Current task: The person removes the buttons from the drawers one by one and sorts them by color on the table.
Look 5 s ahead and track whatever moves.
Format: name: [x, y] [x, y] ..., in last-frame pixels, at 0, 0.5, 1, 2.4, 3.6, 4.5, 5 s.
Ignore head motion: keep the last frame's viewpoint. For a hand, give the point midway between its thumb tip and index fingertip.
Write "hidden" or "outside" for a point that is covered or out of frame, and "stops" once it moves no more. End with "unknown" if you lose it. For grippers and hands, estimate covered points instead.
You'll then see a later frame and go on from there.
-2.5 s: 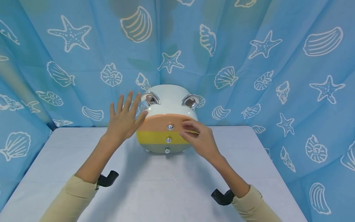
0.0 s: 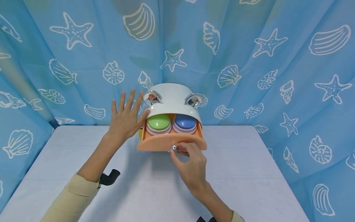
orange drawer: [172, 138] [172, 143] [172, 146] stops
blue button: [185, 124] [185, 124] [185, 124] [185, 124] [185, 132] [186, 132] [193, 128]
right hand: [177, 148] [178, 154] [177, 160] [198, 134] [189, 129] [189, 131] [198, 126]

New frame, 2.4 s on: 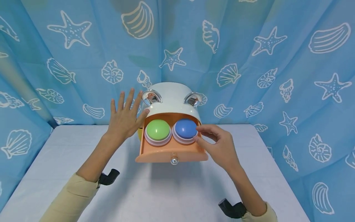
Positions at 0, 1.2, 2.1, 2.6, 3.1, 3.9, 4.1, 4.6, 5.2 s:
blue button: [185, 131] [183, 131] [185, 132] [191, 127] [212, 122] [218, 129] [219, 130] [218, 133] [216, 139]
right hand: [197, 133] [188, 128] [189, 130] [197, 126] [217, 122] [219, 127] [220, 128] [218, 131] [216, 136]

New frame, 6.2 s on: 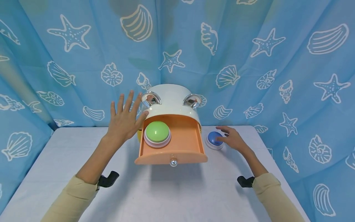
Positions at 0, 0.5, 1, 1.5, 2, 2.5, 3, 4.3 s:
green button: [158, 133] [158, 133] [158, 133] [158, 133] [158, 133] [157, 133] [157, 133] [174, 132]
right hand: [217, 132] [215, 123] [194, 124] [169, 130] [163, 132] [161, 131] [160, 131] [178, 130]

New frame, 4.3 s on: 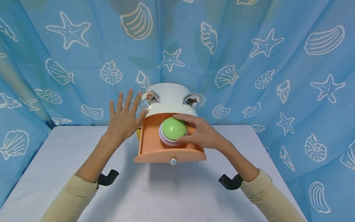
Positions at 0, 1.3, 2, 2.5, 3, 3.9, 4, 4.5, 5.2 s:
green button: [173, 131] [222, 134] [220, 145] [219, 152] [218, 156] stops
right hand: [177, 128] [223, 131] [221, 142] [221, 149] [219, 151] [219, 153] [219, 153] [220, 153] [222, 142]

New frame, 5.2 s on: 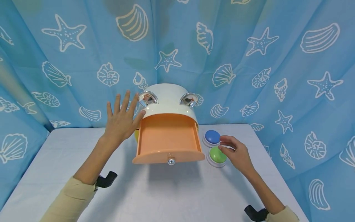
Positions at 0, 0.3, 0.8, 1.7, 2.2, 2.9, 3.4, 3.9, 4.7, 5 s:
orange drawer: [169, 146] [169, 146] [169, 146] [169, 146] [169, 144] [168, 137] [167, 128] [167, 123] stops
yellow drawer: [136, 134] [136, 134] [136, 134] [136, 134] [136, 134] [136, 134] [136, 134] [136, 134] [136, 134] [166, 137]
right hand: [220, 141] [221, 139] [195, 159] [173, 163] [174, 157] [172, 145] [171, 133] [172, 128] [171, 138] [169, 140]

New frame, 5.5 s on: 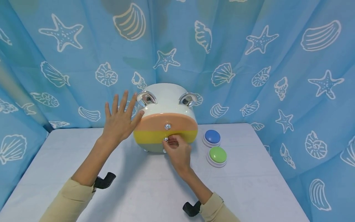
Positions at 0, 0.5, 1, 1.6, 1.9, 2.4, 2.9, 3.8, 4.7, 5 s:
yellow drawer: [165, 137] [166, 138] [165, 143] [166, 151] [166, 156] [166, 161] [166, 163] stops
right hand: [168, 139] [168, 141] [168, 147] [169, 159] [170, 166] [169, 174] [170, 177] [171, 180] [184, 147] [178, 142]

